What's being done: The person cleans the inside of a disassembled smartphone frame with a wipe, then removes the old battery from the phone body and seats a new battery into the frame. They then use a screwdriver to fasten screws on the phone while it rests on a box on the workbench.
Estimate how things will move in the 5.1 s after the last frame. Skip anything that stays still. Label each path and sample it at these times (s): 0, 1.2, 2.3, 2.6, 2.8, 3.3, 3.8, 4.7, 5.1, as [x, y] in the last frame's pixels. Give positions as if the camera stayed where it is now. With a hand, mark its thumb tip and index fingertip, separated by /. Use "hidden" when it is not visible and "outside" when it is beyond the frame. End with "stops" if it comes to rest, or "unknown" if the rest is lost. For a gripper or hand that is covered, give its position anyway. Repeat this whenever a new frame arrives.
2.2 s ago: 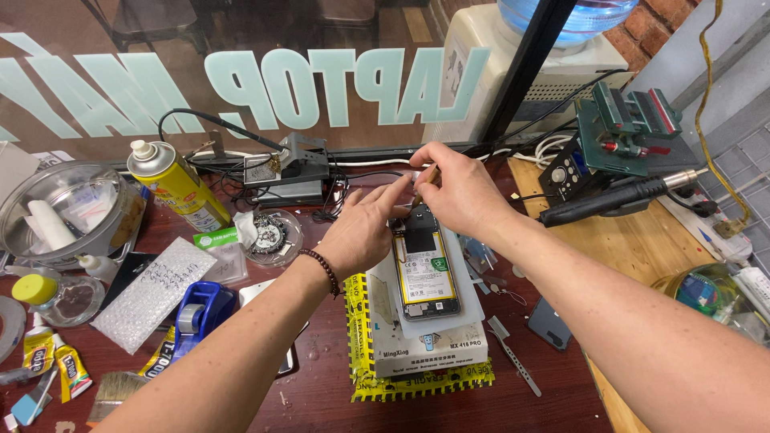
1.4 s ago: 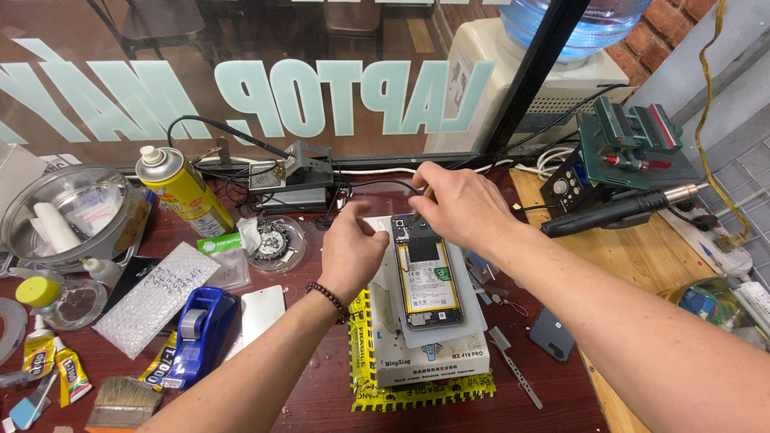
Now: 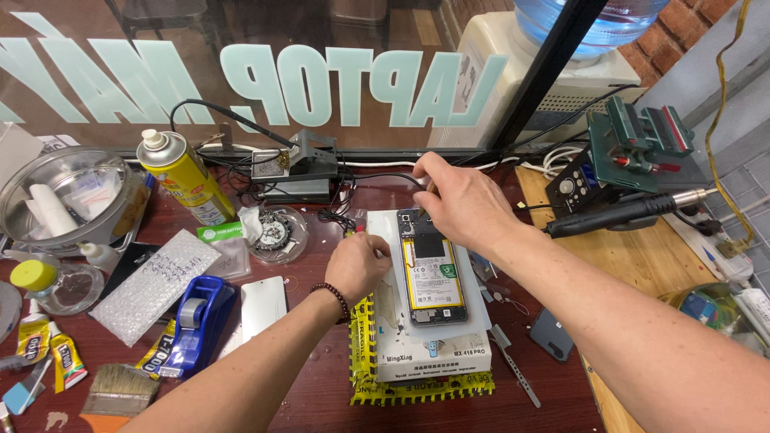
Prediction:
gold precision screwdriver: [428, 192] [445, 177] [446, 199] [443, 201] [440, 204] [437, 204] [434, 202] [435, 205] [457, 185]
left hand: [384, 261]/[388, 257] [374, 199]/[380, 184] [403, 248]/[427, 194] [402, 252]/[422, 195] [401, 251]/[423, 197] [388, 242]/[381, 226] [368, 253]/[367, 246] [371, 236]/[370, 241] [385, 207]/[386, 207]
right hand: [424, 199]/[426, 175] [437, 173]/[442, 141] [440, 202]/[439, 184] [437, 205]/[436, 188] [435, 208]/[435, 190] [427, 211]/[422, 186] [439, 208]/[429, 189] [433, 207]/[426, 182] [457, 177]/[459, 153]

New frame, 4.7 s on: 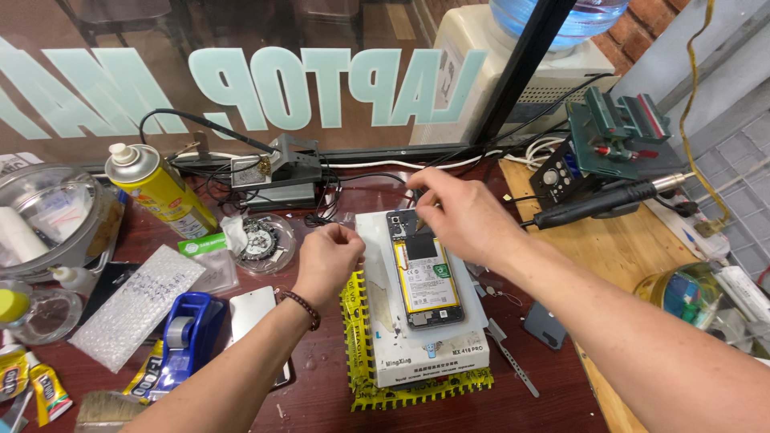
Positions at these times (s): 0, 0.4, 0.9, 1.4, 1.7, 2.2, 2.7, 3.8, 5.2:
gold precision screwdriver: [425, 206] [446, 185] [454, 196] [455, 200] [455, 202] [426, 173] [416, 179] [417, 185] [443, 189]
left hand: [361, 239]/[360, 244] [374, 211]/[375, 210] [382, 217]/[385, 214] [384, 218]/[389, 217] [402, 230]/[402, 226] [378, 224]/[410, 167] [376, 228]/[404, 170] [405, 269]/[362, 210] [369, 252]/[373, 245]
right hand: [422, 209]/[414, 184] [445, 178]/[446, 153] [452, 187]/[451, 163] [451, 192]/[449, 166] [448, 198]/[441, 167] [417, 168]/[416, 147] [412, 177]/[409, 156] [407, 187]/[415, 174] [440, 183]/[439, 166]

